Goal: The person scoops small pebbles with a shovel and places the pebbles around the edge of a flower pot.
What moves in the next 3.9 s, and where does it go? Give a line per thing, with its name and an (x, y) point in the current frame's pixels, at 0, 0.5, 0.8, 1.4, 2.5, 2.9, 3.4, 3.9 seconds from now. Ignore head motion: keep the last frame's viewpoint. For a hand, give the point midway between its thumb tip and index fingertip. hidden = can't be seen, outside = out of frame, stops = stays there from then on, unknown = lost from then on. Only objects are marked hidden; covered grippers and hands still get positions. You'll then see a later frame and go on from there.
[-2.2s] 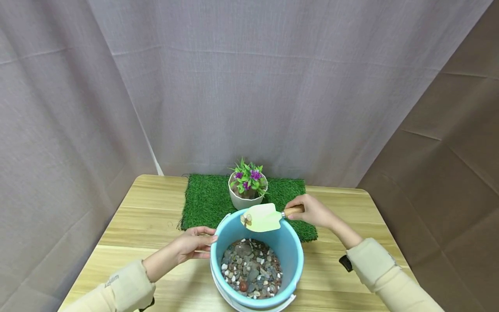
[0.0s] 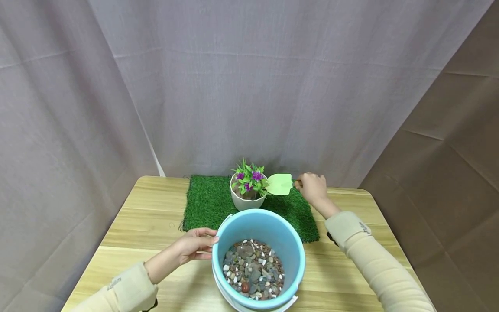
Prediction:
light green shovel with wooden handle: (281, 184) (283, 182) (290, 175) (290, 187) (267, 236) (261, 250) (263, 260) (259, 262)
right hand: (305, 186) (307, 184) (314, 177) (319, 191) (295, 232) (287, 244) (285, 249) (281, 248)

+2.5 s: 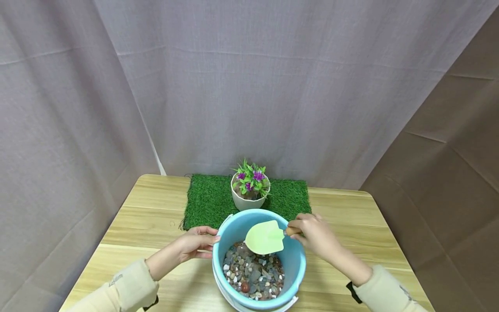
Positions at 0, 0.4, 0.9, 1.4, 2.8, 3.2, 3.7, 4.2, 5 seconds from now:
light green shovel with wooden handle: (267, 237) (261, 250) (263, 260) (259, 262) (248, 257) (248, 253) (249, 248) (256, 232) (282, 202)
right hand: (296, 233) (288, 245) (286, 250) (281, 249) (270, 245) (273, 242) (276, 239) (285, 225) (309, 202)

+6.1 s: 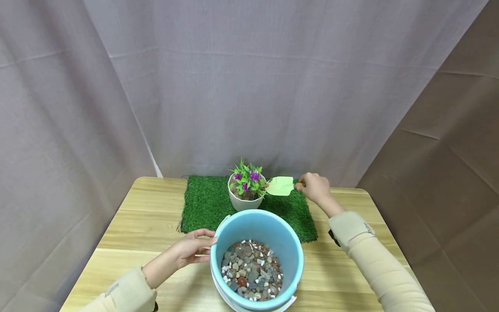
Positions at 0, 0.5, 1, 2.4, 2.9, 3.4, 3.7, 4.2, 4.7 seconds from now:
light green shovel with wooden handle: (282, 185) (283, 181) (290, 172) (258, 233) (255, 246) (256, 250) (252, 253) (246, 258) (246, 257)
right hand: (306, 187) (307, 181) (317, 173) (285, 227) (280, 239) (278, 241) (275, 243) (271, 244) (269, 245)

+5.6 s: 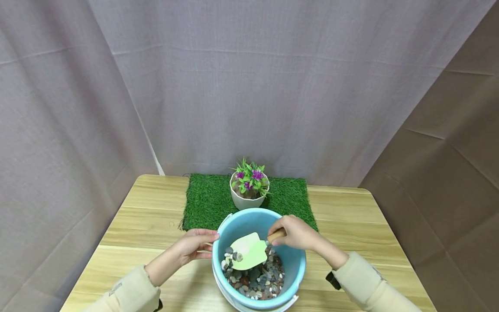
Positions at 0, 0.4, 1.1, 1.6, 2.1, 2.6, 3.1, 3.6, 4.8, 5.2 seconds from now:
light green shovel with wooden handle: (250, 250) (254, 240) (267, 217) (281, 205) (292, 197) (293, 191) (284, 183) (280, 178) (291, 191) (287, 200)
right hand: (279, 239) (283, 231) (297, 213) (308, 204) (318, 197) (318, 192) (306, 185) (304, 181) (318, 191) (316, 200)

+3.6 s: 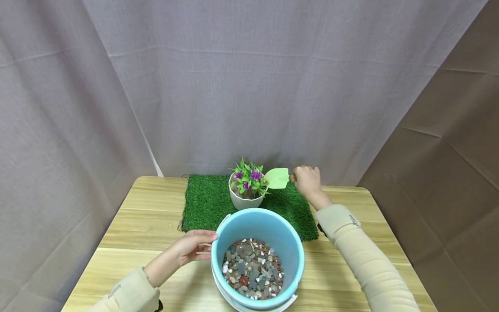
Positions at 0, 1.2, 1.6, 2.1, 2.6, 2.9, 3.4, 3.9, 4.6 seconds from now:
light green shovel with wooden handle: (278, 178) (290, 191) (286, 199) (267, 220) (262, 244) (261, 255) (259, 258) (250, 261) (246, 260)
right hand: (302, 180) (317, 190) (315, 199) (298, 216) (287, 238) (285, 246) (280, 249) (274, 250) (270, 247)

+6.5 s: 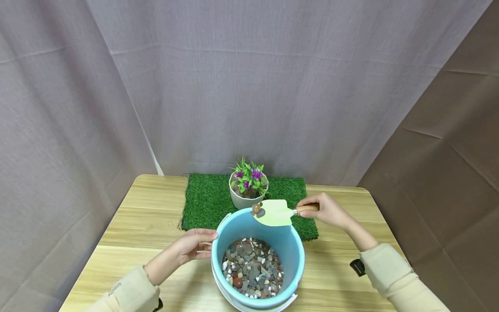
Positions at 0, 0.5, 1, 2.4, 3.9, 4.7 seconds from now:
light green shovel with wooden handle: (278, 212) (291, 192) (294, 182) (283, 173) (260, 229) (256, 253)
right hand: (306, 211) (318, 194) (319, 185) (305, 173) (286, 223) (278, 242)

